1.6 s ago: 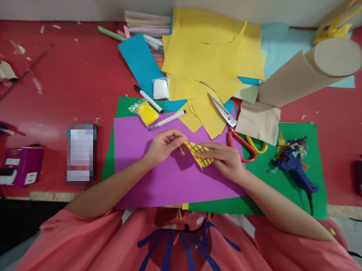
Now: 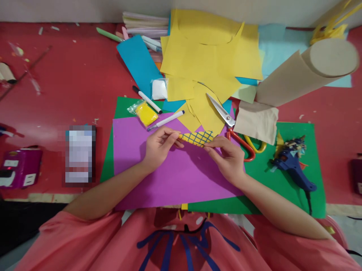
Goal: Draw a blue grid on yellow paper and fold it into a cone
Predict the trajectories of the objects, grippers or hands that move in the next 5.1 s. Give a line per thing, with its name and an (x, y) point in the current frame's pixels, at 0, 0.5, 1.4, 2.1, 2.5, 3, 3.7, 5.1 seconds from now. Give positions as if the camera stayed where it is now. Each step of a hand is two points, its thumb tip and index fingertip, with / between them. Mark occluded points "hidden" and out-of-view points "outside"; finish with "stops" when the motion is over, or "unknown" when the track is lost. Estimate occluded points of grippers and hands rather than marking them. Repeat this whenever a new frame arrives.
left hand: (180, 132)/(178, 136) (182, 136)/(180, 136) (183, 135)/(189, 133) (182, 136)/(183, 136) (186, 143)/(185, 137) (181, 136)/(178, 138) (182, 138)/(179, 139) (182, 136)/(179, 134)
right hand: (206, 148)/(205, 148) (209, 146)/(212, 147) (209, 142)/(214, 141) (212, 141)/(216, 140) (212, 138)/(220, 136) (210, 141)/(217, 139) (209, 142)/(214, 140) (212, 143)/(218, 126)

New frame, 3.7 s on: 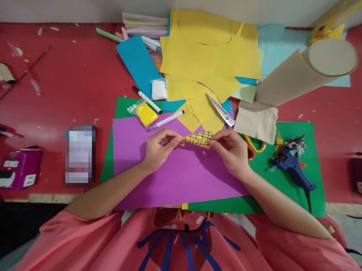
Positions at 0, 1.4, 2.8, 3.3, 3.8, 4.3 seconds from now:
yellow paper with blue grid: (199, 139) (201, 135) (186, 144) (184, 144) (183, 143) (182, 141)
dark blue hot glue gun: (291, 162) (291, 162) (291, 162) (300, 160) (277, 157) (235, 150)
right hand: (209, 142)/(214, 139) (212, 143)/(218, 126) (295, 171)/(304, 153) (285, 166)/(297, 156) unknown

